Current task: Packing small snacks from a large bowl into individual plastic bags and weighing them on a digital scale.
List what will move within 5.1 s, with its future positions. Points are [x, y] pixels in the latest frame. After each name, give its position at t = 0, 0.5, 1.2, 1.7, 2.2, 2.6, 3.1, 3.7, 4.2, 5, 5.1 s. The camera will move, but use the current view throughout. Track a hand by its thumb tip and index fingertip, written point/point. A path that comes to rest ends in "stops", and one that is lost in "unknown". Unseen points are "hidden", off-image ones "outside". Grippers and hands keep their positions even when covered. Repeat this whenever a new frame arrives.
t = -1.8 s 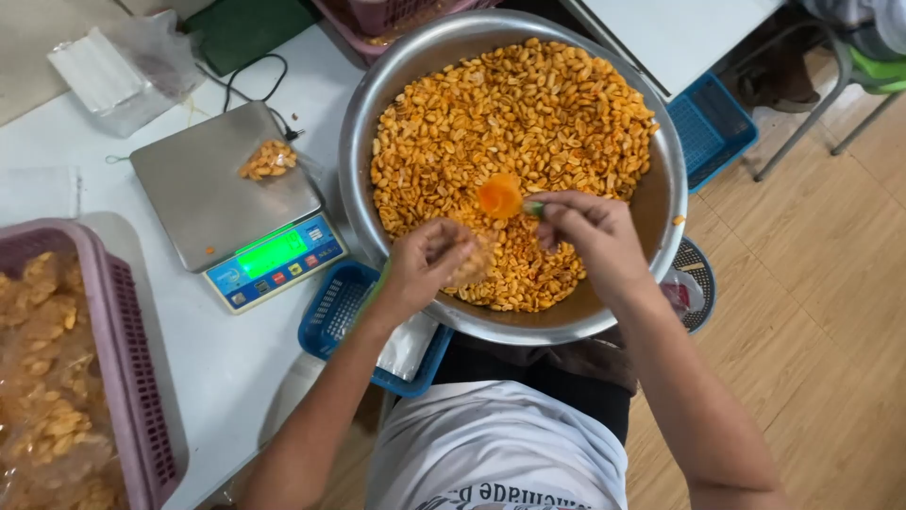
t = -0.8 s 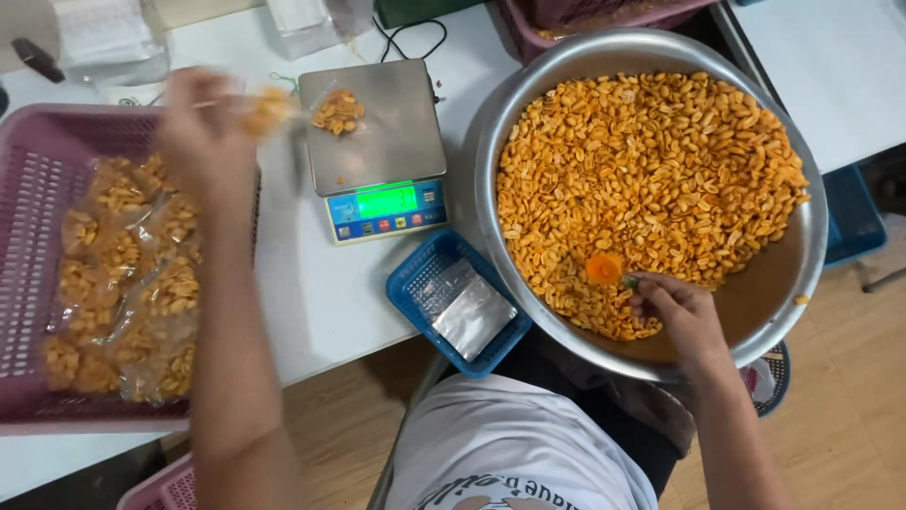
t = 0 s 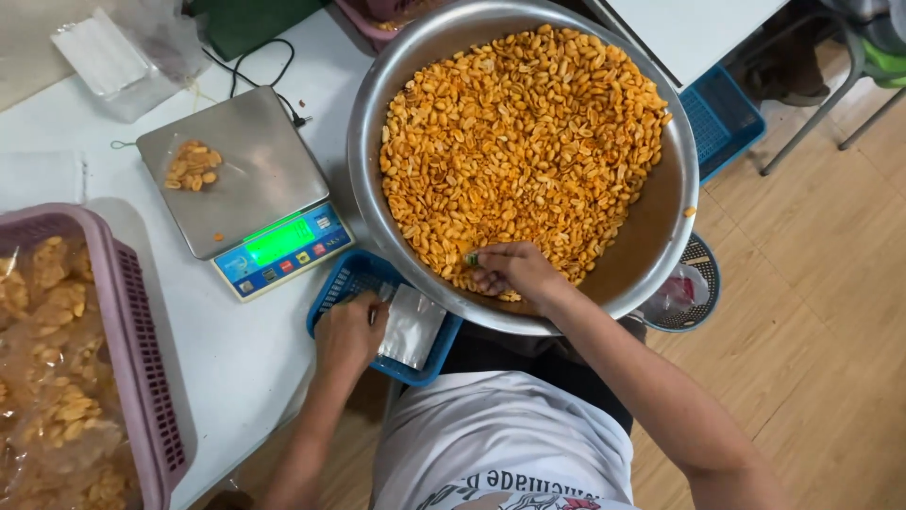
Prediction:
small orange scoop with green handle: [460, 261] [484, 222] [462, 246] [464, 206] [475, 193] [519, 159] [489, 229] [486, 236] [502, 185] [490, 156] [488, 100]
small clear snack bag: [193, 166] [193, 166] [193, 166] [193, 166] [193, 166] [193, 166] [193, 166] [237, 175] [472, 232] hidden hidden
small clear snack bag: hidden hidden hidden [414, 238] [453, 235] [478, 251] [252, 138] stops
left hand: [384, 307]/[379, 311] [414, 312]/[386, 299] [390, 308]/[385, 309] [406, 243]/[403, 244] [466, 237]/[463, 210] [490, 231]/[496, 217] [290, 157]/[289, 155] [196, 149]/[195, 158] [477, 264]/[479, 204] outside [44, 260]/[49, 281]
right hand: [481, 258]/[475, 256] [521, 226]/[511, 225] [476, 257]/[470, 255] [510, 216]/[491, 212] [506, 221]/[495, 206] [546, 197]/[537, 178] [509, 256]/[503, 245] [523, 248]/[511, 240] [537, 224]/[525, 208] [519, 167]/[500, 172] [501, 117]/[498, 132]

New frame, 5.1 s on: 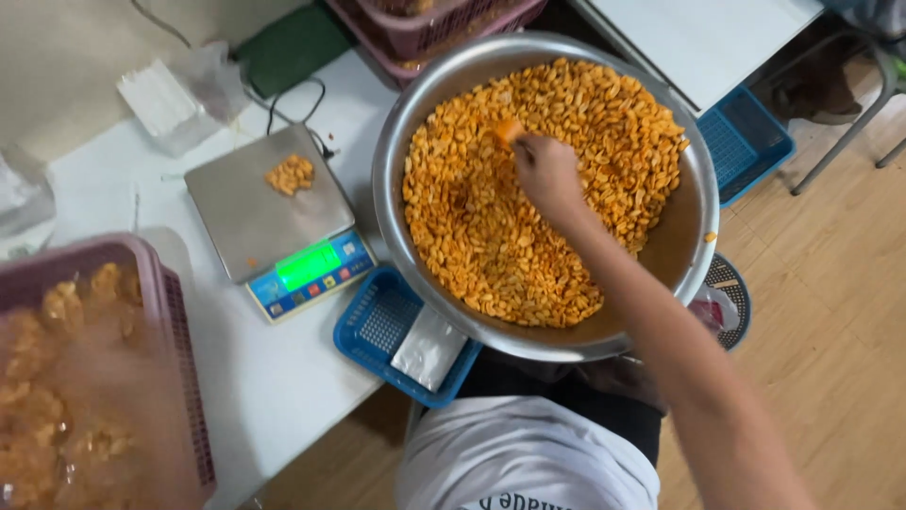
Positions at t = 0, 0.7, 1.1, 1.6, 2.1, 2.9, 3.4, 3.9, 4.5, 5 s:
small orange scoop with green handle: [507, 132] [553, 241] [496, 289] [496, 225] [540, 206] [506, 269] [521, 202] [516, 214] [519, 240] [495, 285]
small clear snack bag: [290, 174] [290, 174] [290, 174] [290, 174] [290, 174] [313, 178] [478, 245] hidden hidden hidden
small clear snack bag: hidden hidden [420, 305] [482, 265] [493, 264] [230, 183] stops
left hand: [102, 285]/[105, 303] [388, 323]/[395, 325] [429, 302]/[430, 298] [490, 261]/[489, 264] [486, 248]/[489, 243] [262, 164]/[278, 163] [496, 272]/[481, 217] [54, 327]/[57, 346] [414, 330]/[405, 334] [405, 311]/[410, 302]
right hand: [519, 147]/[517, 161] [561, 272]/[560, 268] [518, 288]/[510, 285] [531, 257]/[518, 240] [564, 240]/[557, 228] [548, 272]/[535, 269] [552, 240]/[539, 225] [541, 226]/[527, 227] [545, 272]/[535, 261] [519, 290]/[514, 285]

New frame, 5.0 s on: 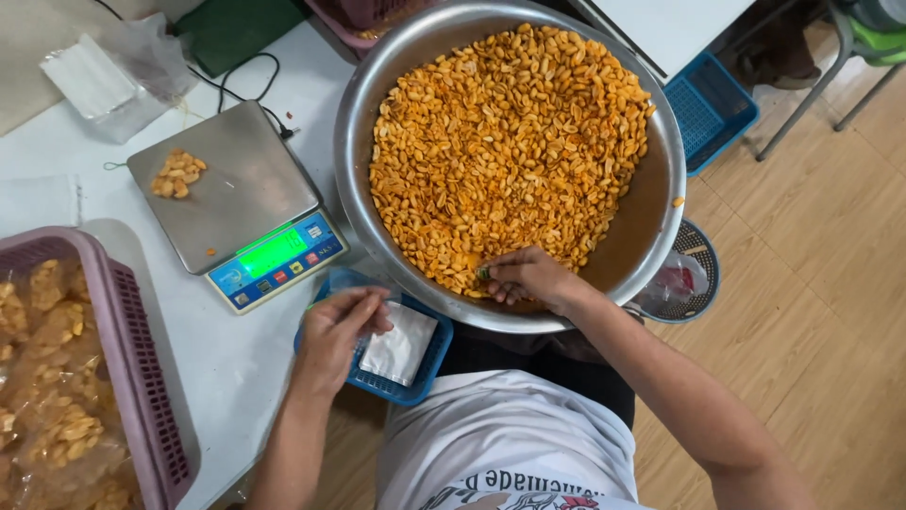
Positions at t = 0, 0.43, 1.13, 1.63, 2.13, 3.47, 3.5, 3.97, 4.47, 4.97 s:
small orange scoop with green handle: [467, 266] [457, 215] [482, 209] [477, 245] [493, 203] [497, 241] [496, 239] [501, 237] [502, 242] [557, 189]
small clear snack bag: [177, 174] [177, 174] [177, 174] [177, 174] [339, 215] [175, 178] stops
small clear snack bag: [365, 285] [426, 252] [405, 214] [244, 151] [244, 151] [293, 201] [313, 214] [486, 276] hidden hidden
left hand: [374, 299]/[380, 289] [436, 261]/[428, 249] [406, 209]/[403, 206] [175, 194]/[163, 174] [306, 222]/[292, 204] [256, 187]/[252, 173] [282, 198]/[275, 187] [475, 262]/[479, 236] outside [394, 334]/[363, 315]
right hand: [491, 270]/[487, 266] [505, 225]/[490, 218] [531, 216]/[517, 213] [518, 249]/[504, 245] [537, 216]/[522, 207] [518, 268]/[511, 255] [517, 268]/[511, 255] [521, 270]/[519, 257] [522, 268]/[516, 252] [558, 230]/[561, 220]

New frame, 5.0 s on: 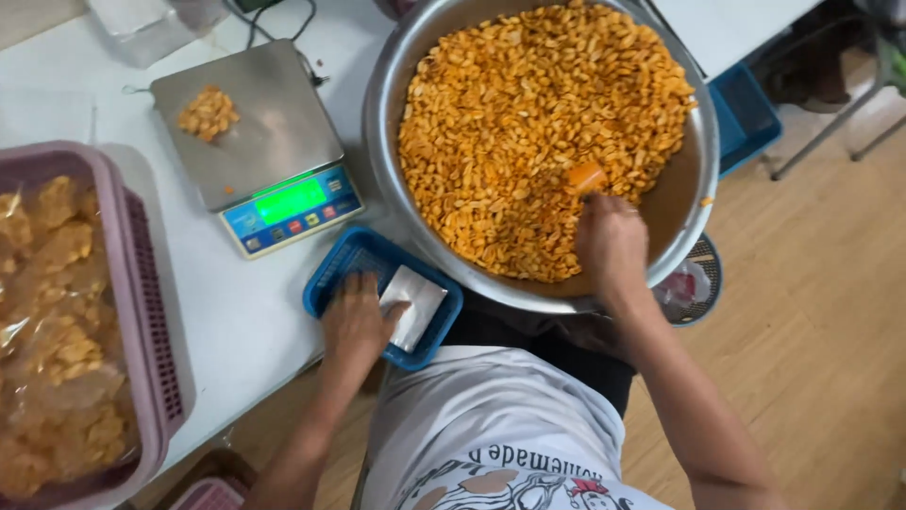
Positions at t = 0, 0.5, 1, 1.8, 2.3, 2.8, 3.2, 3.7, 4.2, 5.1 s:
small orange scoop with green handle: [586, 177] [485, 246] [492, 181] [526, 187] [518, 207] [522, 212] [494, 210] [454, 215] [487, 165] [490, 237]
small clear snack bag: hidden [377, 256] [452, 217] [341, 82] [278, 92] stops
small clear snack bag: hidden hidden hidden hidden hidden hidden hidden [368, 239] [475, 215] [201, 102]
left hand: [403, 303]/[373, 281] [380, 278]/[380, 265] [460, 230]/[448, 208] [355, 95]/[348, 98] [177, 140]/[175, 128] [154, 368]/[88, 372] [403, 291]/[389, 293] [390, 252]/[396, 249] [487, 213]/[479, 182] [275, 126]/[264, 100]
right hand: [581, 219]/[585, 210] [511, 242]/[504, 244] [538, 200]/[522, 190] [549, 219]/[544, 204] [538, 236]/[534, 217] [544, 230]/[536, 225] [497, 235]/[490, 234] [486, 224]/[470, 220] [517, 204]/[508, 185] [521, 258]/[509, 252]

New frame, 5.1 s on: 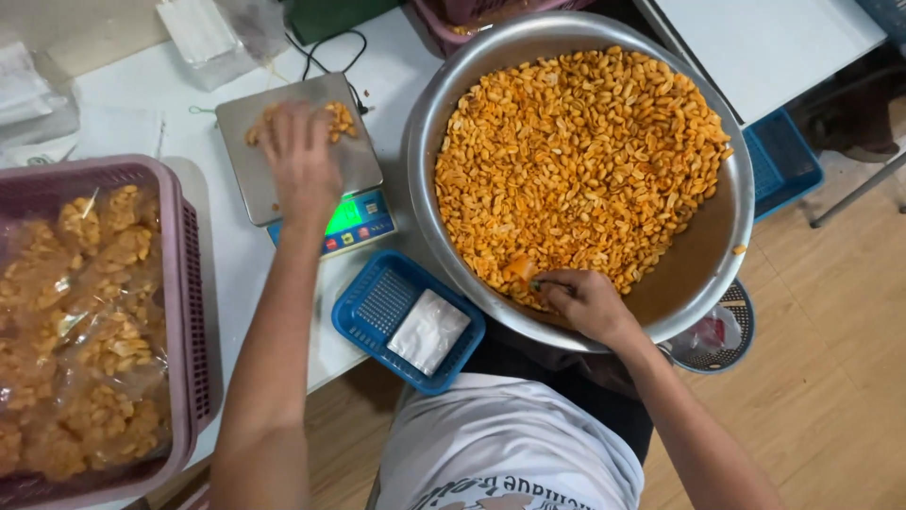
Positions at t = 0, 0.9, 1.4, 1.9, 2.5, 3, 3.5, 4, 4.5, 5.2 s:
small orange scoop with green handle: [520, 269] [520, 131] [581, 227] [501, 263] [545, 209] [565, 211] [517, 263] [552, 207] [566, 196] [544, 242]
small clear snack bag: [263, 127] [280, 124] [280, 124] [280, 124] [280, 124] [280, 124] [280, 124] [455, 229] [517, 233] [280, 109]
small clear snack bag: hidden hidden hidden [431, 266] [524, 258] [487, 204] [349, 125] stops
left hand: [324, 150]/[317, 127] [391, 315]/[376, 291] [401, 297]/[403, 300] [438, 278]/[443, 279] [522, 262]/[527, 232] [494, 191]/[497, 191] [297, 142]/[284, 126] [464, 264]/[437, 180] [514, 267]/[529, 203] [316, 139]/[315, 125]
right hand: [549, 292]/[537, 285] [534, 161]/[526, 169] [579, 259]/[575, 253] [547, 270]/[533, 271] [579, 243]/[566, 229] [610, 235]/[594, 223] [553, 277]/[539, 272] [591, 234]/[577, 221] [611, 225]/[598, 209] [565, 271]/[553, 258]

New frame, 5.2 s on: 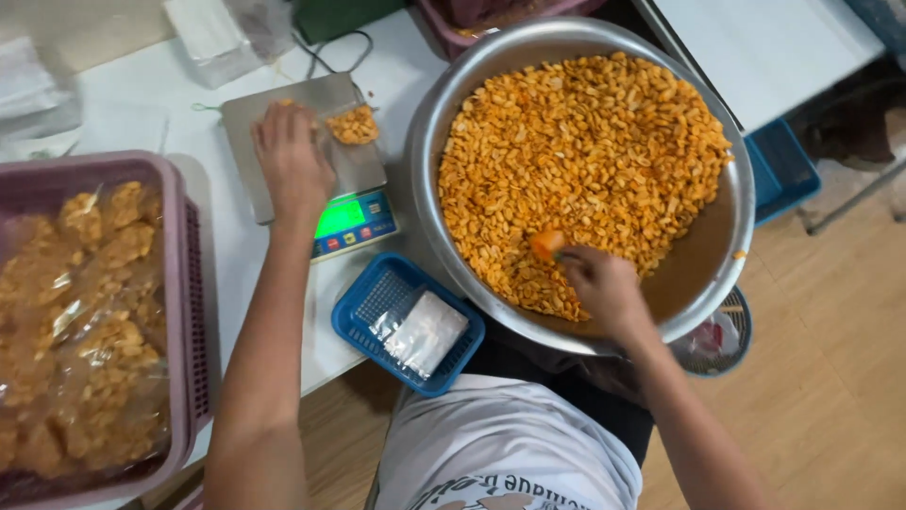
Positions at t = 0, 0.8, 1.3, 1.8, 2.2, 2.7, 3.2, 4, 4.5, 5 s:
small orange scoop with green handle: [546, 244] [572, 211] [580, 232] [539, 160] [553, 232] [514, 273] [525, 207] [569, 223] [524, 262] [553, 256]
small clear snack bag: [353, 126] [514, 244] hidden hidden hidden hidden hidden hidden hidden hidden
small clear snack bag: hidden hidden hidden hidden hidden [404, 269] [496, 247] [418, 129] [334, 126] [334, 126]
left hand: [319, 137]/[318, 123] [506, 278]/[517, 212] [111, 324]/[120, 321] [358, 305]/[337, 285] [420, 315]/[408, 316] [415, 278]/[423, 275] [501, 257]/[494, 247] [421, 123]/[421, 119] [256, 123]/[255, 124] [76, 196]/[51, 211]
right hand: [567, 273]/[555, 260] [617, 236]/[602, 221] [617, 252]/[603, 241] [544, 194]/[544, 193] [574, 269]/[565, 266] [541, 276]/[532, 274] [567, 239]/[553, 222] [613, 240]/[598, 234] [556, 282]/[543, 272] [583, 272]/[572, 262]

